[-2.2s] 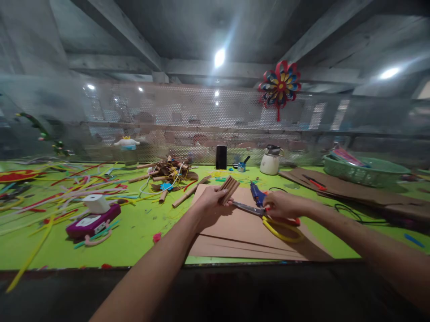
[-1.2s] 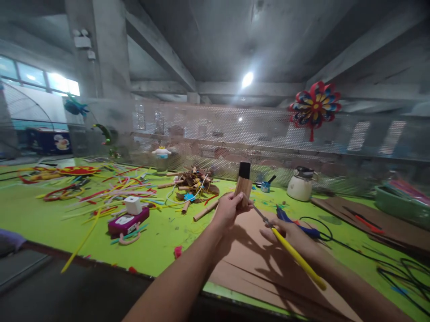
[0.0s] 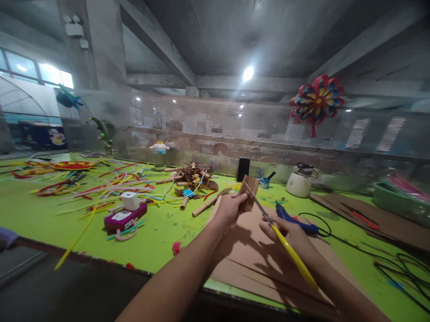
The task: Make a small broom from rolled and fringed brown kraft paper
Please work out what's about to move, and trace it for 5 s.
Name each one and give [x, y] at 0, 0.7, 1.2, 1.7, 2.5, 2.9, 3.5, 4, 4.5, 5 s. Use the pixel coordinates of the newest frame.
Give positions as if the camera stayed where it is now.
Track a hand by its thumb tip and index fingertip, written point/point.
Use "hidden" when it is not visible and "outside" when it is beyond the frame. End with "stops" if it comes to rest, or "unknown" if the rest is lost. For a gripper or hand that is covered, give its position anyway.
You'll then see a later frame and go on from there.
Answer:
small pleated kraft paper piece: [249, 191] [250, 193] [251, 193] [250, 193] [259, 200] [260, 200] [260, 201] stops
left hand: [251, 194]/[251, 196] [247, 191]/[247, 196] [245, 190]/[246, 196] [246, 190]/[247, 195] [256, 194]/[255, 201] [257, 195]/[258, 200] [257, 195]/[255, 204] [260, 196]/[258, 206] [259, 197]/[257, 207] [259, 197]/[255, 207]

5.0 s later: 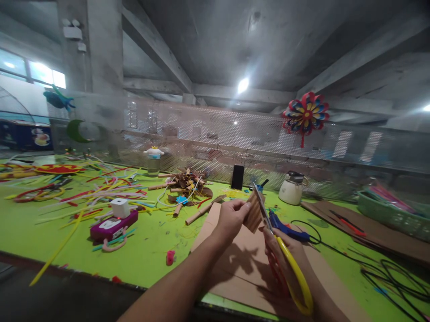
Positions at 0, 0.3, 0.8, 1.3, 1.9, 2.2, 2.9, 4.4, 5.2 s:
scissors with yellow and red handles: [279, 243] [278, 242] [277, 241] [280, 238] [316, 251] [333, 254] [367, 262] stops
small pleated kraft paper piece: [255, 212] [254, 212] [255, 213] [254, 215] [245, 209] [247, 217] [254, 220] [257, 225] [256, 226]
right hand: [266, 234]/[268, 248] [264, 233]/[264, 244] [263, 237]/[263, 240] [265, 230]/[265, 240] [296, 239]/[298, 229] unknown

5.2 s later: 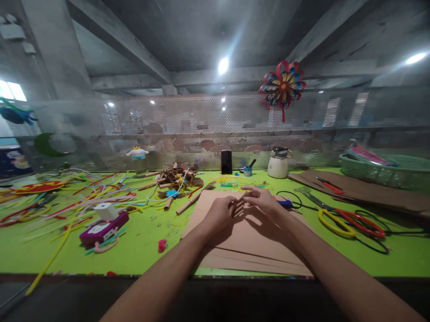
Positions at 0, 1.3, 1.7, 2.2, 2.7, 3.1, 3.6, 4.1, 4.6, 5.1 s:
small pleated kraft paper piece: [239, 205] [239, 199] [239, 198] [240, 198] [242, 198] [247, 194] [243, 194] [244, 188] [245, 190] [245, 192]
left hand: [244, 213]/[241, 211] [243, 206]/[247, 212] [241, 206]/[247, 212] [239, 206]/[243, 215] [241, 206]/[242, 208] [240, 201]/[241, 209] [241, 201]/[237, 210] [239, 198]/[241, 204] [243, 199]/[243, 208] [243, 202]/[241, 210]
right hand: [244, 202]/[240, 191] [240, 202]/[244, 208] [240, 203]/[245, 208] [239, 204]/[244, 209] [240, 201]/[242, 203] [239, 199]/[242, 203] [249, 187]/[253, 192] [243, 192]/[242, 197] [242, 195]/[245, 202] [240, 199]/[242, 203]

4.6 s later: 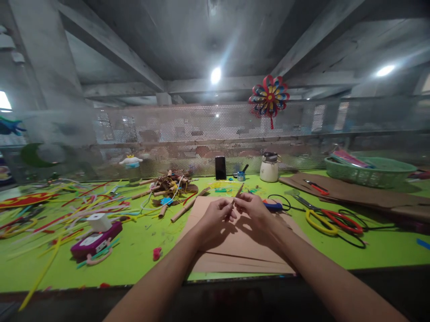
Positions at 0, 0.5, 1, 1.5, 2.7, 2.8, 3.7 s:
small pleated kraft paper piece: [237, 195] [237, 197] [230, 210] [241, 192] [244, 201] [244, 201] [230, 214]
right hand: [235, 200]/[238, 206] [233, 203]/[235, 207] [228, 219]/[226, 215] [234, 196]/[234, 200] [239, 209]/[239, 206] [240, 206]/[239, 204] [232, 219]/[225, 219]

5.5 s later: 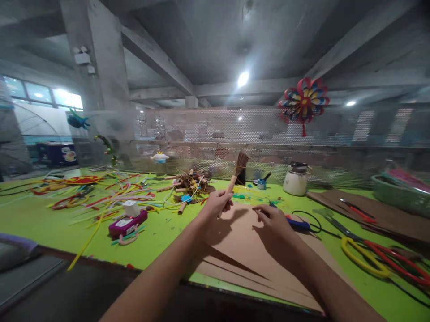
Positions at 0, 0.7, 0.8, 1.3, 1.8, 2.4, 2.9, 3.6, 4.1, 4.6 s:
small pleated kraft paper piece: [262, 211] [270, 202] [268, 204] hidden hidden hidden hidden hidden hidden [270, 214]
small kraft paper broom: [234, 179] [250, 195] [253, 196] [265, 198] [265, 197] [263, 196] [262, 196] [263, 196] [260, 197] [253, 199]
left hand: [232, 195]/[232, 200] [245, 208]/[248, 213] [248, 209]/[250, 215] [255, 218]/[258, 212] [252, 218]/[249, 223] [259, 217]/[258, 230] [256, 216]/[260, 231] [258, 214]/[263, 229] [254, 211]/[261, 221] [251, 212]/[257, 218]
right hand: [257, 211]/[253, 211] [262, 203]/[264, 208] [259, 203]/[265, 212] [256, 206]/[258, 212] [258, 206]/[261, 210] [259, 205]/[260, 211] [261, 206]/[255, 207] [260, 205]/[260, 210] [257, 207]/[259, 215] [264, 200]/[258, 206]

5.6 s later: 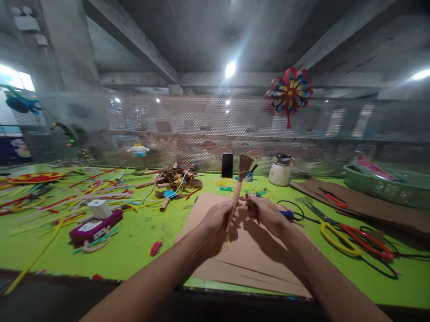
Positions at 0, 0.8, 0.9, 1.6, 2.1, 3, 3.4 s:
small pleated kraft paper piece: [253, 207] [266, 189] [274, 185] [266, 187] [271, 185] [267, 186] [268, 189]
small kraft paper broom: [238, 190] [240, 192] [243, 194] [252, 204] [257, 203] [252, 207] [253, 209]
left hand: [234, 202]/[241, 207] [236, 204]/[240, 209] [238, 205]/[242, 212] [243, 212]/[253, 218] [246, 217]/[252, 228] [245, 215]/[256, 223] [246, 218]/[254, 227]
right hand: [248, 196]/[251, 210] [258, 187]/[257, 193] [266, 182]/[264, 189] [260, 188]/[259, 195] [262, 186]/[266, 194] stops

